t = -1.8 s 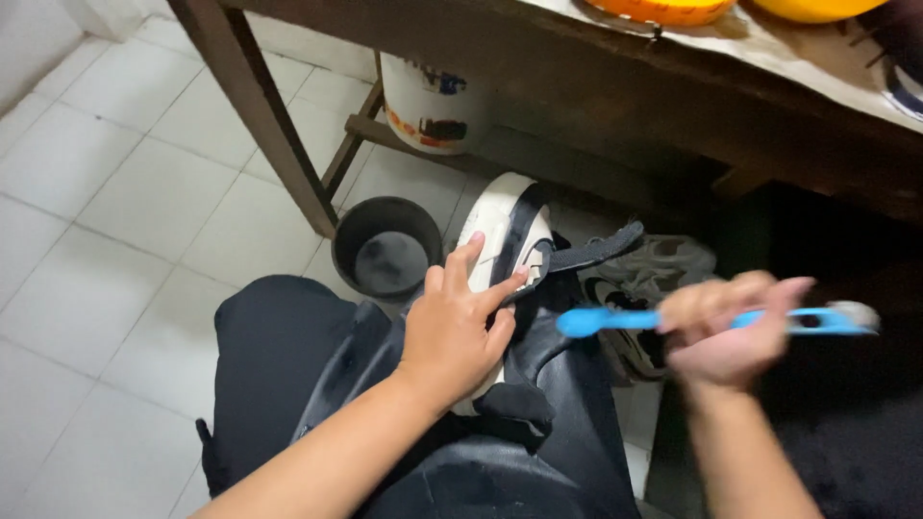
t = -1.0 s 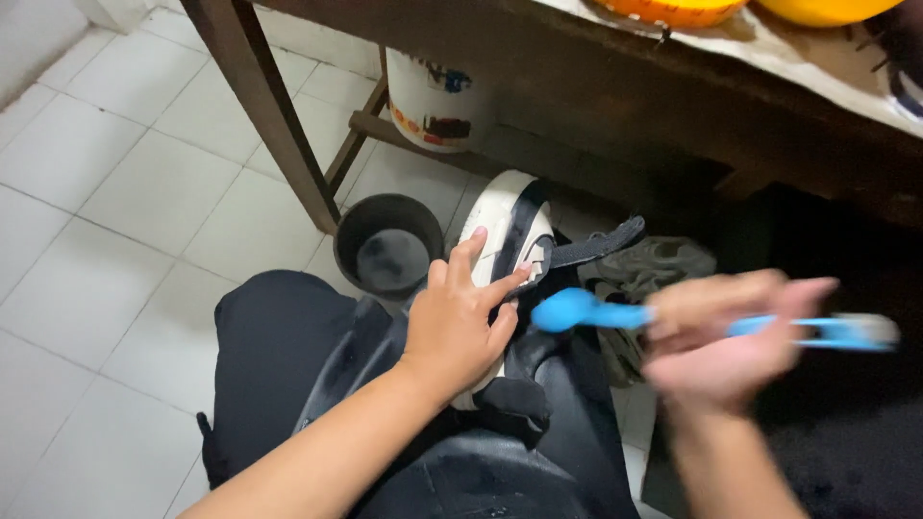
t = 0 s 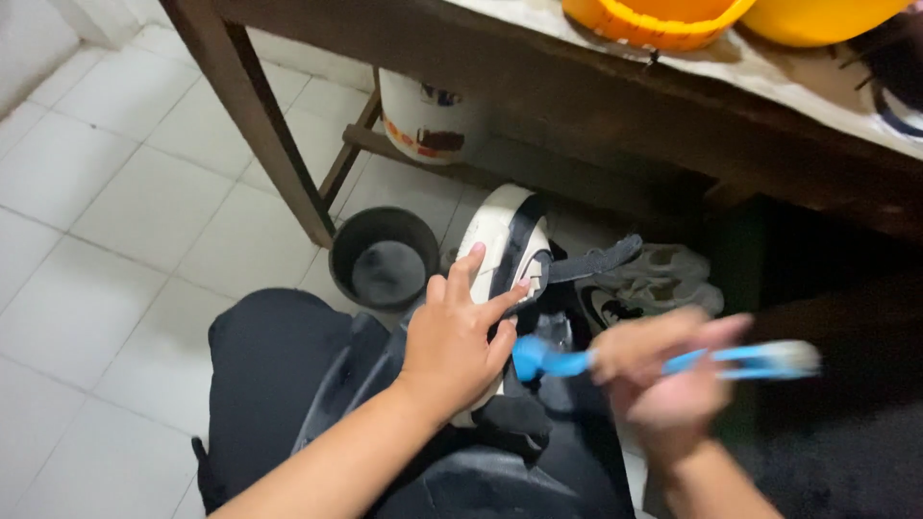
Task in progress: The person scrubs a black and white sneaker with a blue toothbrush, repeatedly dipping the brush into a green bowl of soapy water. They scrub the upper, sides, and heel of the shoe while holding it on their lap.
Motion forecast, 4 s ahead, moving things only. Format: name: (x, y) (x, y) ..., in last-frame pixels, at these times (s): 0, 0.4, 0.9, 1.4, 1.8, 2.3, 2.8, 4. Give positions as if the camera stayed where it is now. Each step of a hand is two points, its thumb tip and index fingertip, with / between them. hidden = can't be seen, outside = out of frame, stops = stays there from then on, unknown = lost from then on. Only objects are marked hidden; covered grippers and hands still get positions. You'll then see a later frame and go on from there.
black and white sneaker: (505, 308) (505, 311) (504, 307) (505, 314) (507, 317) (513, 310) (511, 306) (421, 39)
blue long-handled toothbrush: (671, 362) (666, 341) (717, 328) (699, 327) (780, 346) (658, 363) (766, 334) outside
left hand: (506, 321)/(526, 290) (507, 323)/(525, 292) (500, 315)/(518, 286) (499, 319)/(519, 291) (504, 324)/(524, 295) (507, 322)/(526, 292) (523, 326)/(510, 271) (391, 117)/(436, 90)
right hand: (777, 308)/(697, 355) (735, 305)/(682, 347) (782, 295)/(709, 333) (729, 284)/(683, 327) (804, 284)/(738, 324) (751, 303)/(676, 365) (831, 302)/(755, 336) outside

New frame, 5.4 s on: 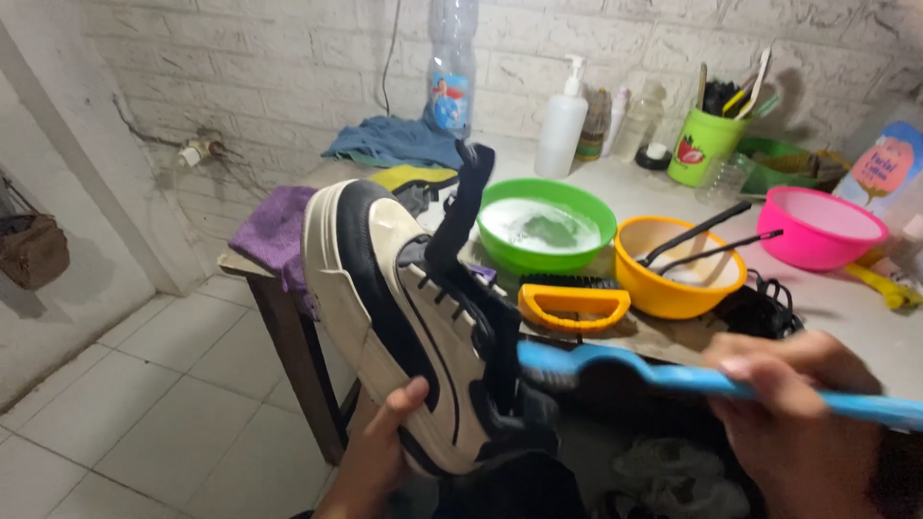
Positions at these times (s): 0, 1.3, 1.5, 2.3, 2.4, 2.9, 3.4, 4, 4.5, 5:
black and white sneaker: (418, 329) (499, 488) (518, 491) (511, 481) (510, 479) (487, 504) (473, 486) (472, 495) (475, 501) (472, 492)
blue long-handled toothbrush: (728, 386) outside outside outside outside outside outside outside outside outside
left hand: (419, 378)/(429, 347) (514, 499)/(485, 392) outside/(523, 410) (526, 512)/(531, 459) (525, 486)/(515, 450) (477, 446)/(470, 407) (464, 434)/(456, 400) (469, 429)/(457, 399) (484, 430)/(476, 402) (472, 419)/(464, 393)
right hand: (728, 364)/(745, 389) outside outside outside outside outside outside outside outside outside

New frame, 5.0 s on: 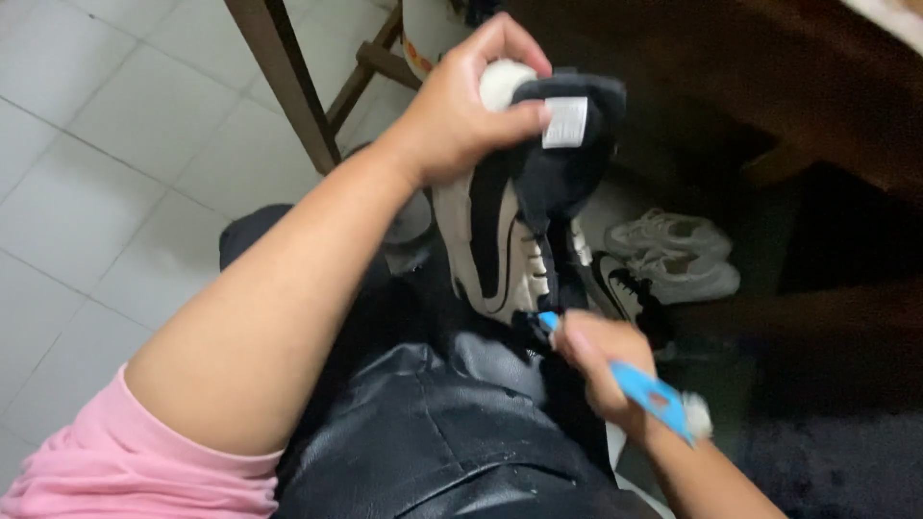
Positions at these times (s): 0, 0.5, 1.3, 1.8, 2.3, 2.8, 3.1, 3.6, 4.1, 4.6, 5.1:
blue long-handled toothbrush: (620, 372) (618, 359) (635, 357) (708, 398) (693, 385) (647, 369) (631, 330) (643, 336) (634, 382) (620, 351) (612, 346)
left hand: (541, 115)/(537, 75) (547, 122)/(543, 83) (537, 115)/(531, 79) (542, 116)/(535, 77) (515, 112)/(512, 73) (521, 109)/(519, 69) (533, 114)/(530, 73) (541, 125)/(535, 81) (533, 126)/(527, 87) (527, 126)/(520, 87) (513, 126)/(507, 86)
right hand: (596, 344)/(582, 354) (600, 320)/(568, 339) (609, 319)/(621, 368) (650, 347)/(656, 406) (623, 326)/(664, 381) (602, 316)/(599, 374) (597, 282)/(596, 353) (627, 326)/(617, 367) (604, 349)/(597, 392) (603, 320)/(605, 378) (601, 318)/(590, 371)

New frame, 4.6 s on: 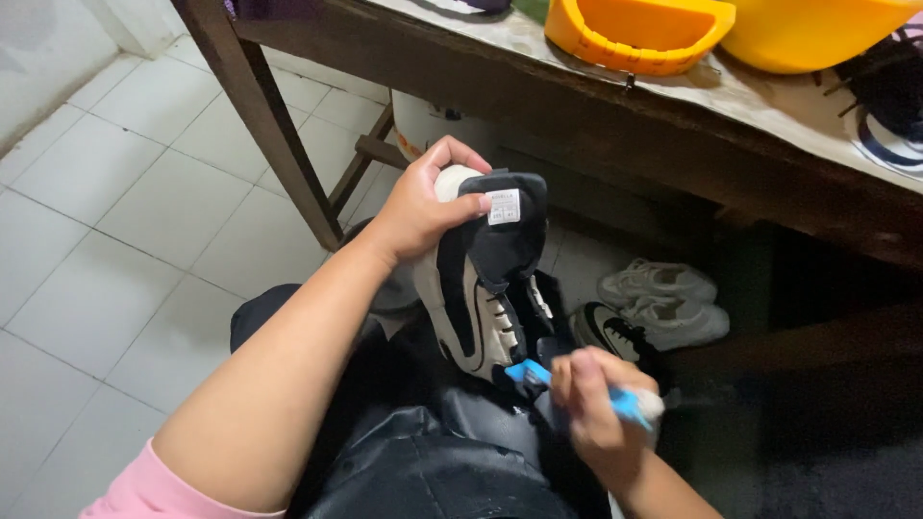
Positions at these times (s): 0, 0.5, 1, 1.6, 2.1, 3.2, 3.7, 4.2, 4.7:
black and white sneaker: (483, 281) (478, 277) (475, 278) (481, 286) (477, 279) (471, 279) (476, 288) (467, 278) (455, 291)
blue long-handled toothbrush: (588, 391) (581, 387) (567, 401) (558, 420) (565, 412) (643, 417) (624, 437) (590, 423) (689, 415)
left hand: (489, 204)/(481, 174) (478, 205)/(471, 173) (478, 205)/(472, 175) (477, 207)/(471, 179) (479, 206)/(472, 177) (470, 198)/(464, 170) (480, 200)/(479, 171) (464, 191)/(462, 163) (439, 223)/(431, 188)
right hand: (568, 363)/(580, 417) (567, 362)/(566, 412) (548, 383)/(548, 420) (528, 394)/(543, 428) (538, 386)/(548, 421) (622, 417)/(616, 441) (595, 442)/(631, 462) (567, 442)/(591, 455) (702, 428)/(668, 441)

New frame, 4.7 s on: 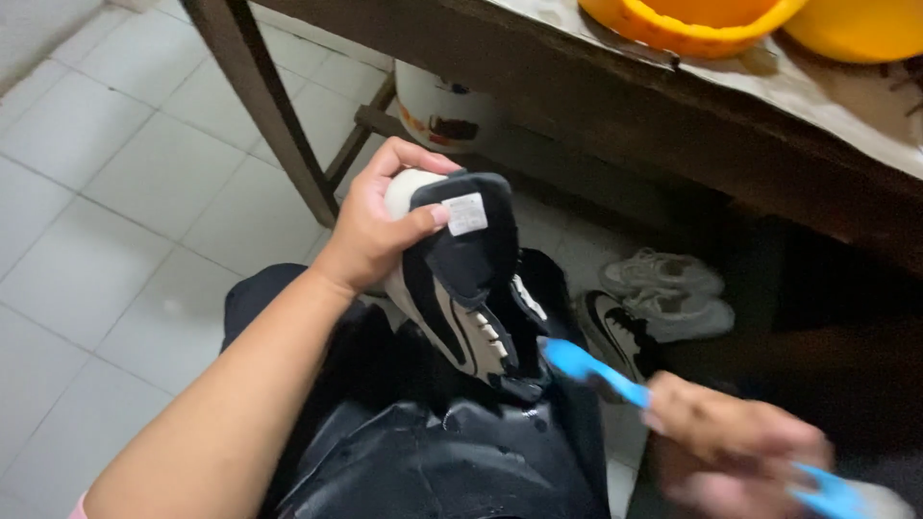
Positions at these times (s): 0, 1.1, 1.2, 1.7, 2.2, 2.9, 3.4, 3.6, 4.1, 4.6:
black and white sneaker: (464, 285) (458, 289) (445, 283) (501, 301) (518, 343) (645, 248) (602, 234) (603, 231) (538, 319) (549, 375)
blue long-handled toothbrush: (707, 432) (695, 424) (746, 400) (668, 338) (667, 351) outside outside outside outside (721, 412)
left hand: (451, 212)/(444, 172) (426, 211)/(420, 178) (399, 206)/(393, 174) (387, 263)/(371, 194) (502, 362)/(517, 313) (591, 254)/(580, 202) (574, 259)/(547, 162) (574, 263)/(546, 164) (541, 337)/(513, 283) (565, 412)/(560, 331)
right hand: (721, 450)/(680, 457) (645, 376)/(677, 432) (667, 355)/(697, 406) (637, 335)/(645, 347) (631, 352)/(635, 352) outside outside outside outside (721, 381)/(712, 426)

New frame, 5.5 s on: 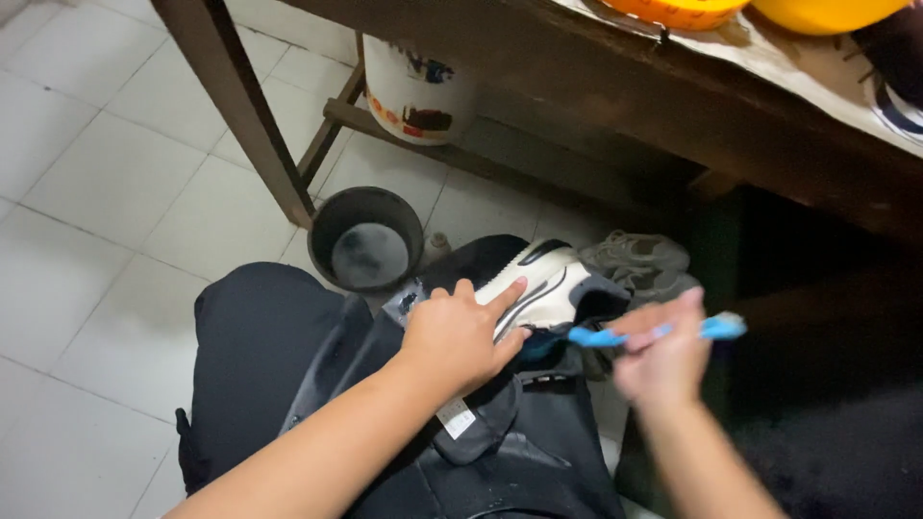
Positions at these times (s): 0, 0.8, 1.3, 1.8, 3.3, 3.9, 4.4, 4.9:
black and white sneaker: (516, 317) (519, 315) (508, 306) (517, 306) (508, 302) (508, 301) (501, 298) (500, 293)
blue long-handled toothbrush: (649, 334) (673, 311) (637, 321) (654, 361) (687, 357) (680, 359) (610, 362) (664, 308)
left hand: (519, 330)/(512, 284) (525, 328)/(517, 268) (517, 321)/(509, 265) (528, 321)/(521, 263) (517, 313)/(510, 260) (516, 308)/(509, 256) (510, 304)/(505, 253) (507, 300)/(499, 255)
right hand: (688, 291)/(661, 332) (709, 269)/(673, 311) (670, 275)/(635, 330) (649, 347)/(651, 397) (626, 324)/(611, 364) (618, 334)/(605, 352) (562, 315)/(552, 346) (587, 271)/(587, 333)

